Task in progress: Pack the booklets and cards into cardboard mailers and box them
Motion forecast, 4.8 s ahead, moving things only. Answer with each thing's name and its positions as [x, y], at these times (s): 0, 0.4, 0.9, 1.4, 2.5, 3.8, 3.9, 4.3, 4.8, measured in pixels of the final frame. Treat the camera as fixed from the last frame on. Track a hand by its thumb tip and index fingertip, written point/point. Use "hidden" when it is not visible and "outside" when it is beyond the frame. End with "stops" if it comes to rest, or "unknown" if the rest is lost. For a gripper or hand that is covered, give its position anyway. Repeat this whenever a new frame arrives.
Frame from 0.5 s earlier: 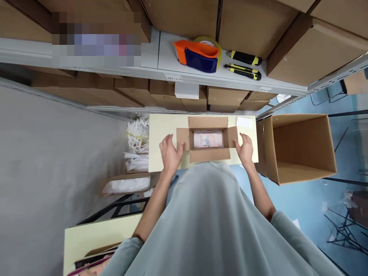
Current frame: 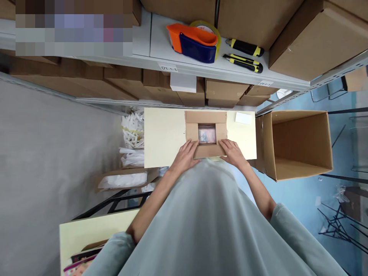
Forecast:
small brown cardboard mailer box: [206, 135] [206, 130] [207, 133] [205, 133] [155, 150] stops
orange and blue tape dispenser with yellow tape: [195, 42] [195, 42] [195, 42] [195, 42] [189, 40] [192, 139] [193, 141] [193, 149] [199, 147]
left hand: [202, 159]/[200, 141] [196, 139]/[185, 119] [200, 138]/[187, 118] [191, 134]/[190, 131] [185, 48]/[189, 30] [151, 149]/[148, 133] [150, 152]/[151, 137] [149, 168]/[156, 162] [156, 172]/[159, 169]
right hand: [221, 157]/[218, 142] [222, 137]/[228, 121] [219, 135]/[225, 120] [223, 132]/[223, 132] [195, 52]/[197, 33] [183, 158]/[185, 146] [188, 158]/[188, 149] [198, 159]/[191, 153] [199, 158]/[192, 153]

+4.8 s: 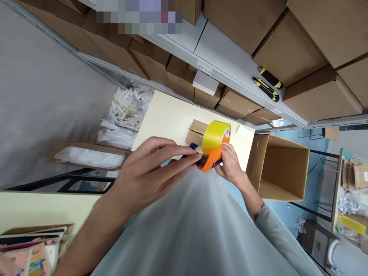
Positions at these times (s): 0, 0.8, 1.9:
left hand: [189, 160]/[202, 158] [192, 157]/[206, 159] [190, 155]/[195, 159]
right hand: [212, 159]/[209, 152] [214, 161]/[214, 154] [213, 169]/[213, 163]

